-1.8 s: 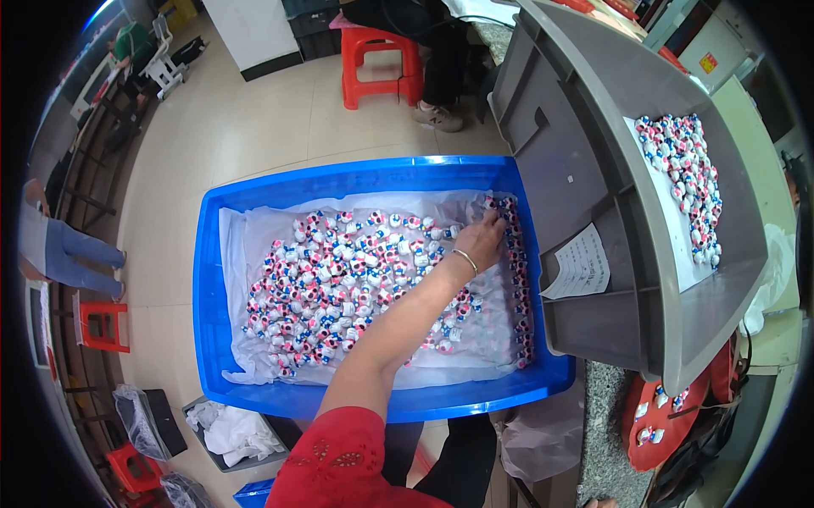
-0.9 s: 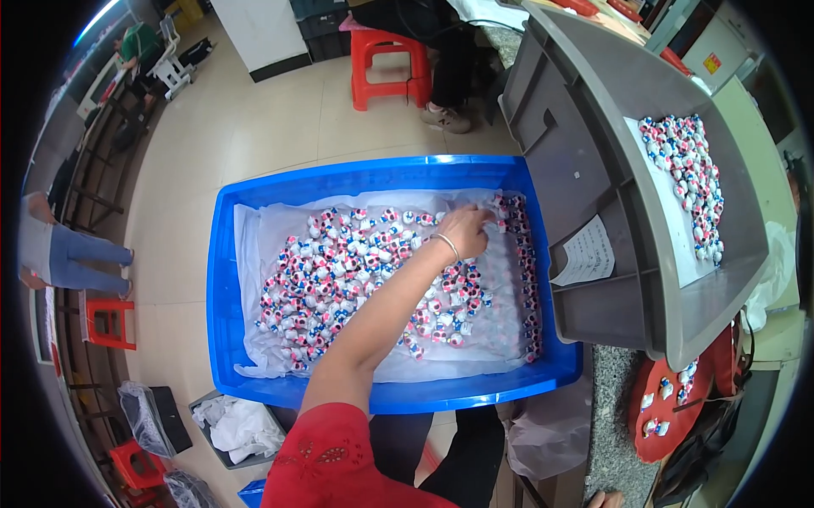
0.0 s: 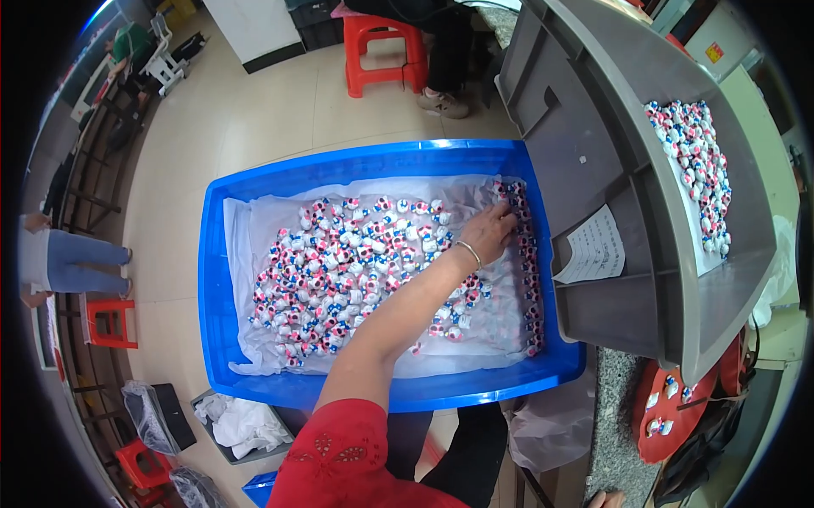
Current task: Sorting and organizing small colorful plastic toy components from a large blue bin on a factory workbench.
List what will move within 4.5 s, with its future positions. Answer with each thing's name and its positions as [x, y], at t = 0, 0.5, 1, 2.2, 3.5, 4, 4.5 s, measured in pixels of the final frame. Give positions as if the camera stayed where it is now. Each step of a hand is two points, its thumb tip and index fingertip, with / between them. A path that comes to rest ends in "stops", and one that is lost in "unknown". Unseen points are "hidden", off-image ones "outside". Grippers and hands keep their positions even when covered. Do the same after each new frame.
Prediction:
small white, pink and blue toy figure: hidden hidden hidden hidden hidden [503, 277] [517, 268]
left hand: [508, 235]/[511, 225] [481, 307]/[492, 300] [486, 303]/[499, 297] [490, 292]/[497, 286] [489, 252]/[485, 238] [511, 287]/[515, 274] [515, 288]/[520, 271]

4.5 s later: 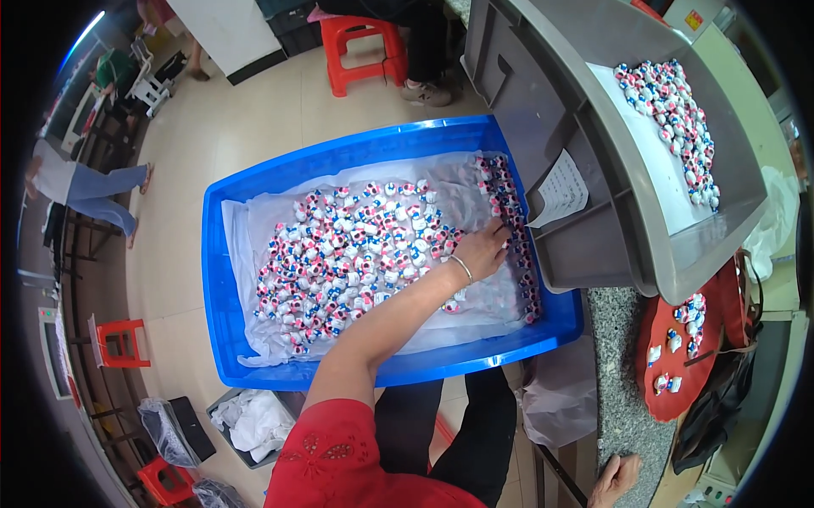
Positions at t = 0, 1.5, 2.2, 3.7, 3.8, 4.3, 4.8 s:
left hand: [503, 254]/[507, 237] [499, 270]/[508, 257] [477, 243]/[476, 232] [476, 269]/[480, 258] [469, 269]/[483, 259] [526, 299]/[537, 284] [529, 296]/[537, 289]
right hand: [617, 456]/[614, 468] [619, 463]/[616, 475] [625, 465]/[624, 480] [629, 463]/[625, 478] [628, 463]/[625, 478] [636, 458]/[634, 471] [634, 462]/[632, 475]

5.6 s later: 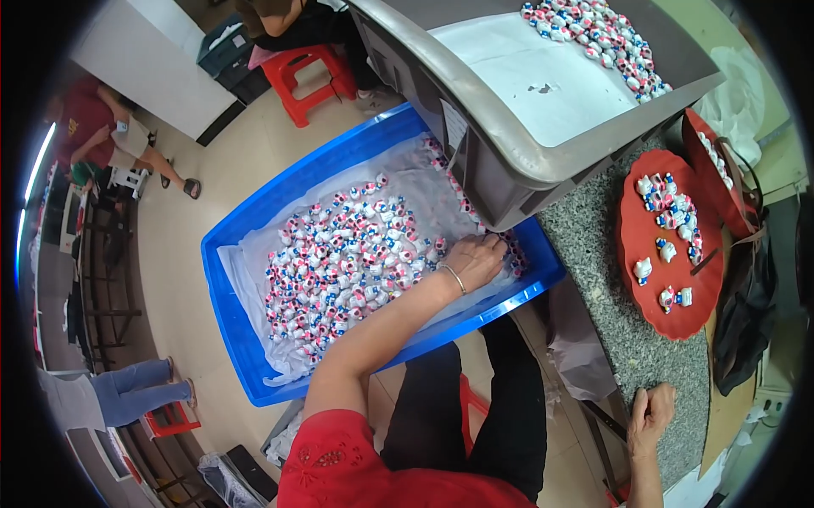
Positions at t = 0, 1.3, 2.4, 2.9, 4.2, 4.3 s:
small white, pink and blue toy figure: hidden hidden [449, 270] [467, 269] hidden hidden
left hand: [499, 264]/[497, 252] [466, 253]/[473, 246] [443, 273]/[446, 267] [466, 279]/[472, 266] [426, 271]/[428, 266] [426, 271]/[429, 267]
right hand: [644, 390]/[647, 407] [645, 391]/[648, 406] [643, 393]/[645, 409] [636, 399]/[637, 416] [627, 410]/[628, 426] [625, 413]/[626, 427]

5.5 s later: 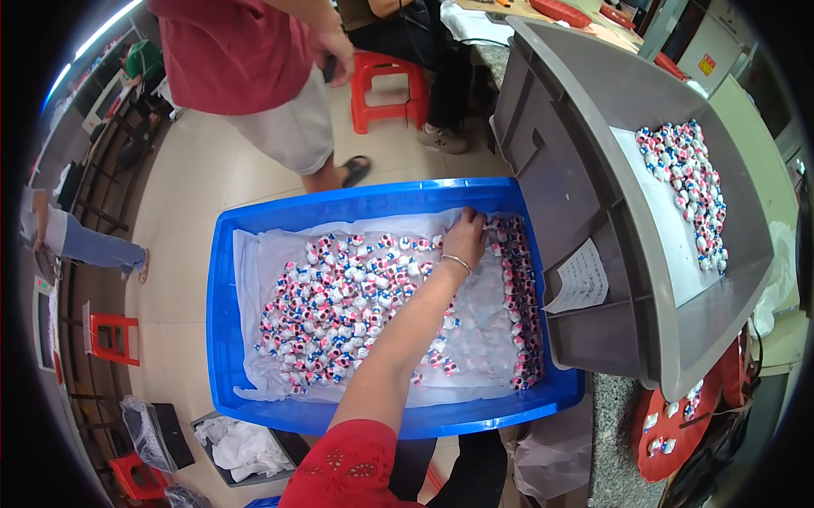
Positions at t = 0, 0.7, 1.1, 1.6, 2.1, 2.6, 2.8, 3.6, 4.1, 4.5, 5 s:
small white, pink and blue toy figure: hidden hidden hidden [429, 251] [467, 236] [472, 232] [476, 236] [472, 228] hidden hidden hidden
left hand: [484, 234]/[483, 220] [462, 241]/[462, 235] [419, 267]/[424, 261] [437, 259]/[437, 247] [467, 242]/[470, 231] [482, 244]/[483, 230] [481, 245]/[480, 232] [474, 236]/[473, 229] [429, 280]/[439, 271] [435, 283]/[439, 273] [455, 277]/[458, 266]

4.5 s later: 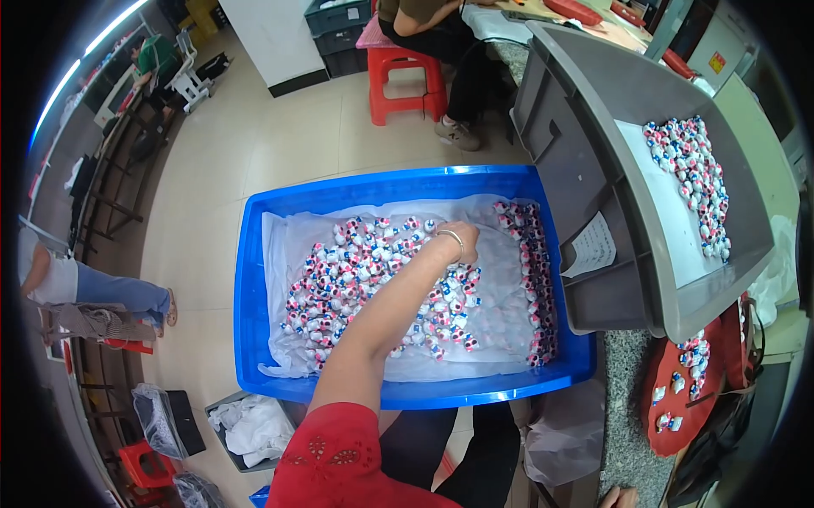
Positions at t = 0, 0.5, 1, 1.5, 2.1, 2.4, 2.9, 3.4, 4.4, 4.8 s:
small white, pink and blue toy figure: hidden [491, 238] [509, 228] [513, 229] [518, 230] [518, 230] hidden hidden hidden hidden
small white, pink and blue toy figure: hidden hidden hidden hidden hidden [507, 263] [518, 242] [518, 242] hidden hidden
left hand: [467, 253]/[470, 245] [485, 248]/[488, 239] [504, 239]/[508, 228] [508, 238]/[512, 226] [492, 279]/[501, 273] [493, 281]/[506, 268] [517, 252]/[517, 237] [518, 252]/[515, 232] [517, 270]/[524, 264] [526, 260]/[525, 254]
right hand: [617, 488]/[612, 500] [622, 485]/[617, 498] [616, 480]/[613, 489] [618, 477]/[612, 489] [622, 475]/[616, 489] [621, 483]/[615, 497] [625, 477]/[621, 488] [625, 477]/[620, 487] [626, 483]/[622, 496] [628, 474]/[624, 487]

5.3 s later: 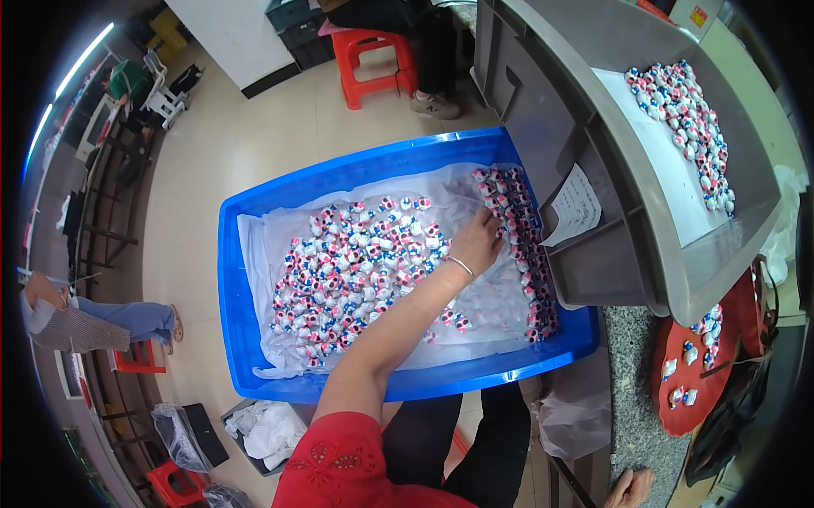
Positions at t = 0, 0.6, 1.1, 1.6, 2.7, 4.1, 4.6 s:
small white, pink and blue toy figure: hidden hidden [481, 241] [508, 247] [511, 251] [511, 251] hidden
small white, pink and blue toy figure: hidden hidden hidden hidden [485, 268] [513, 262] [513, 262]
small white, pink and blue toy figure: hidden hidden hidden hidden hidden [483, 258] [511, 293]
left hand: [500, 240]/[498, 223] [444, 233]/[452, 224] [470, 252]/[476, 238] [499, 254]/[501, 241] [492, 282]/[496, 266] [483, 271]/[495, 255] [513, 309]/[524, 291]

